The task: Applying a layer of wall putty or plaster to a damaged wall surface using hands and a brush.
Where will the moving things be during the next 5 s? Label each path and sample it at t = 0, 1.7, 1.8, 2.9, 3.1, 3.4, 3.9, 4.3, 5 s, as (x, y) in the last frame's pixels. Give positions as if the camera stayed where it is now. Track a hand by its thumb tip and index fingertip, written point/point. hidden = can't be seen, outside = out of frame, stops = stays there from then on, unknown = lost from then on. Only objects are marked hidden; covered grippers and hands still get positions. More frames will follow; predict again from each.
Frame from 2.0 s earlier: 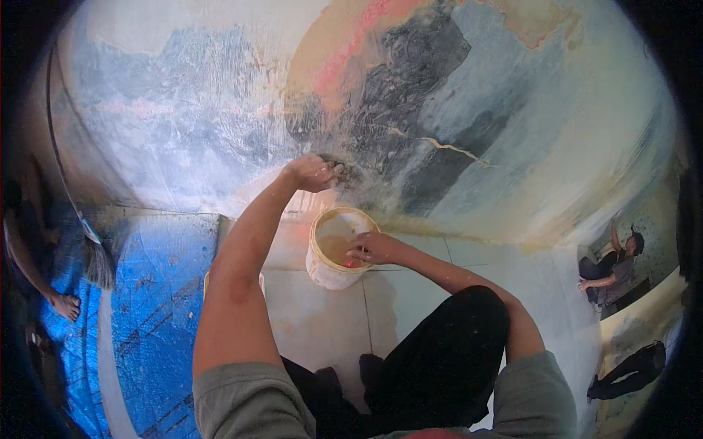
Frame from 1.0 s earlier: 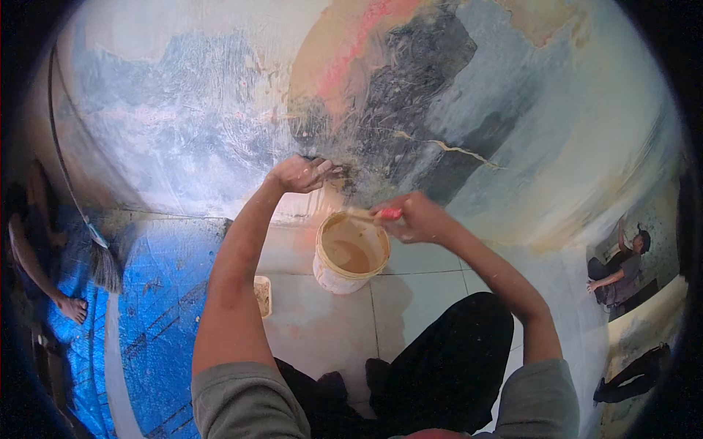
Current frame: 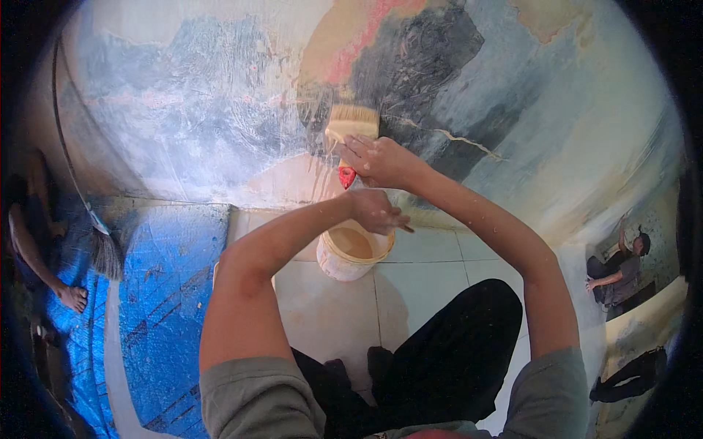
wide paintbrush with red-tipped handle: (350, 136) (362, 147) (360, 161) (369, 236) (348, 234) stops
flat dark sanding pad: (402, 225) (427, 274) (426, 279) (400, 140) (375, 164) (366, 190) hidden hidden hidden
small putty-covered sanding pad: hidden hidden hidden (373, 158) (352, 168) (348, 191) (345, 196) stops
left hand: (390, 229)/(406, 220) (413, 270)/(428, 263) (412, 276)/(427, 270) (401, 146)/(400, 141) (377, 160)/(373, 161) (367, 184)/(362, 187) (352, 202)/(350, 195) stops
right hand: (359, 160)/(340, 143) (367, 166)/(354, 156) (365, 180)/(353, 171) (375, 234)/(368, 229) (378, 185)/(372, 183) (366, 188)/(365, 189) (347, 238)/(348, 235) stops

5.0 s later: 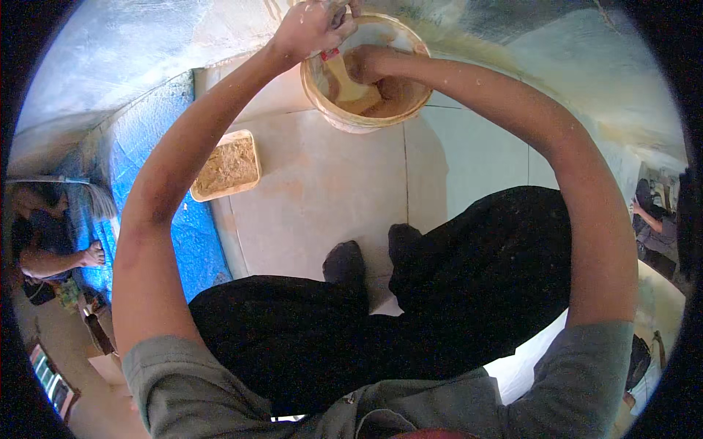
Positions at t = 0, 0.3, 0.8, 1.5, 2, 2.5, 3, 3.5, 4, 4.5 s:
flat dark sanding pad: hidden hidden hidden (373, 63) (364, 23) outside hidden hidden hidden hidden
small putty-covered sanding pad: (338, 16) (341, 18) (342, 17) (346, 31) (331, 4) outside outside outside (428, 2) (438, 16)
left hand: (350, 18)/(348, 10) (350, 20)/(348, 9) (354, 22)/(348, 15) (344, 50)/(342, 39) (359, 8)/(351, 11) outside outside outside (443, 9)/(441, 10) (450, 31)/(447, 28)
right hand: (355, 74)/(358, 67) (351, 77)/(354, 70) (354, 72)/(357, 66) (361, 60)/(363, 56) (360, 26)/(358, 19) outside unknown

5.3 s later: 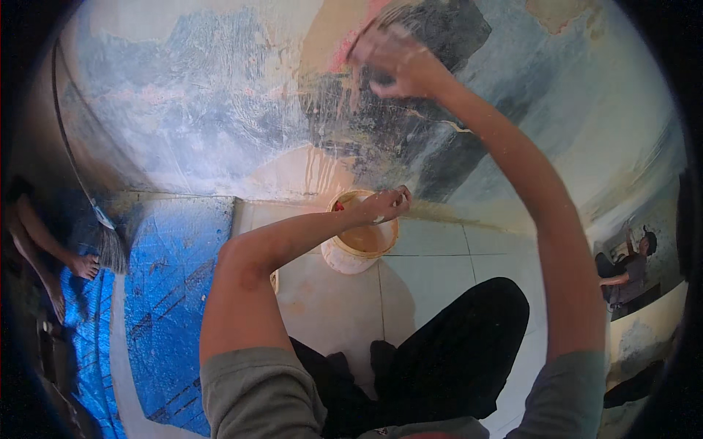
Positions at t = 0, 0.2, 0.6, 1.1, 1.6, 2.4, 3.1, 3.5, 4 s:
flat dark sanding pad: (360, 42) (377, 16) (348, 64) (352, 83) (343, 88) (347, 86) (379, 33) (353, 88) (338, 83)
right hand: (382, 56)/(372, 30) (373, 67)/(360, 41) (368, 79)/(360, 51) (365, 92)/(359, 68) (360, 88)/(351, 74) (368, 84)/(357, 66) (362, 68)/(354, 53) (374, 83)/(360, 74) (365, 92)/(352, 80)

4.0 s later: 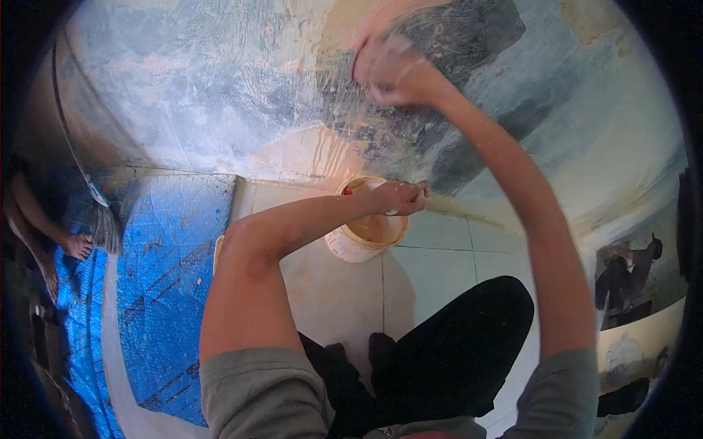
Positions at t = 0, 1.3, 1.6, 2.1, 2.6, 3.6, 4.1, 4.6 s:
flat dark sanding pad: (360, 63) (411, 5) (412, 10) (381, 85) (357, 47) (357, 38) (352, 35) (354, 46)
small putty-covered sanding pad: (423, 193) (425, 184) (407, 135) (361, 93) (358, 80) (324, 174) (331, 191) (331, 192)
left hand: (423, 205)/(423, 195) (422, 196)/(427, 185) (406, 145)/(410, 136) (370, 94)/(371, 88) (362, 50)/(358, 46) (343, 53)/(351, 47) (333, 56)/(342, 44) (334, 53)/(343, 44)
right hand: (387, 75)/(376, 61) (400, 40)/(394, 22) (403, 46)/(395, 24) (383, 88)/(382, 75) (359, 87)/(355, 88) (335, 192)/(328, 180) (342, 205)/(339, 194) (342, 203)/(338, 193)

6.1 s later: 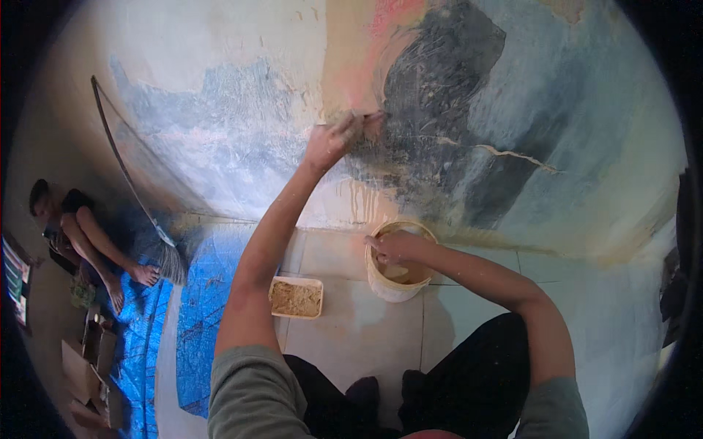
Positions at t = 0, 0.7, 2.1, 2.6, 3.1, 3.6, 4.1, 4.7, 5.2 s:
flat dark sanding pad: (368, 117) (343, 94) (362, 85) (364, 51) (358, 53) (361, 76) (376, 100) stops
left hand: (353, 123)/(359, 115) (339, 123)/(343, 116) (346, 97)/(366, 84) (354, 92)/(358, 71) (347, 91)/(351, 76) (351, 101)/(356, 83) (359, 99)/(369, 85) (357, 100)/(374, 79) (354, 95)/(373, 79)
right hand: (380, 255)/(369, 237) (386, 259)/(369, 234) (389, 265)/(372, 235) (383, 267)/(366, 234) (385, 264)/(368, 236) (386, 265)/(370, 231) (390, 258)/(372, 226) (391, 269)/(375, 232) (390, 266)/(374, 229)

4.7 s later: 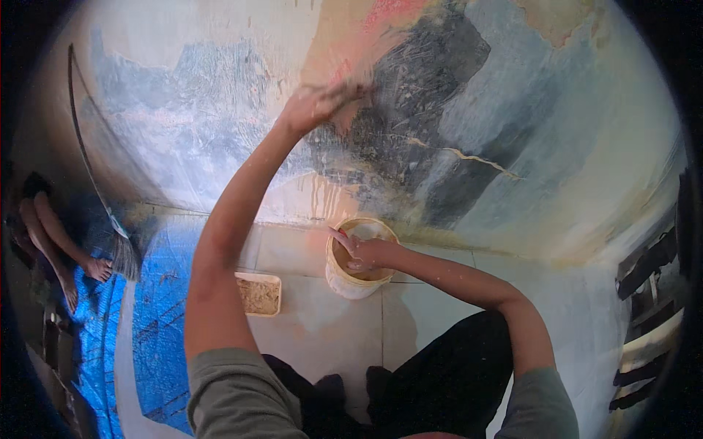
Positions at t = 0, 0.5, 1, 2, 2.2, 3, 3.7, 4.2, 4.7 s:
flat dark sanding pad: (355, 90) (353, 90) (349, 47) (341, 91) (343, 76) (343, 93) (341, 113) (328, 78) (320, 53)
small putty-covered sanding pad: (339, 237) (343, 238) (340, 234) (339, 234) (338, 231) (340, 235) (353, 228) (355, 241) (355, 249)
left hand: (333, 93)/(354, 75) (330, 88)/(353, 74) (324, 82)/(344, 62) (338, 101)/(339, 84) (340, 88)/(335, 79) (337, 98)/(339, 87) (332, 115)/(339, 103) (316, 90)/(319, 76) (315, 83)/(319, 65)
right hand: (350, 265)/(335, 228) (350, 262)/(334, 225) (350, 262)/(335, 225) (348, 257)/(331, 224) (349, 257)/(333, 222) (348, 261)/(333, 224) (355, 251)/(345, 216) (355, 261)/(351, 233) (356, 267)/(351, 248)

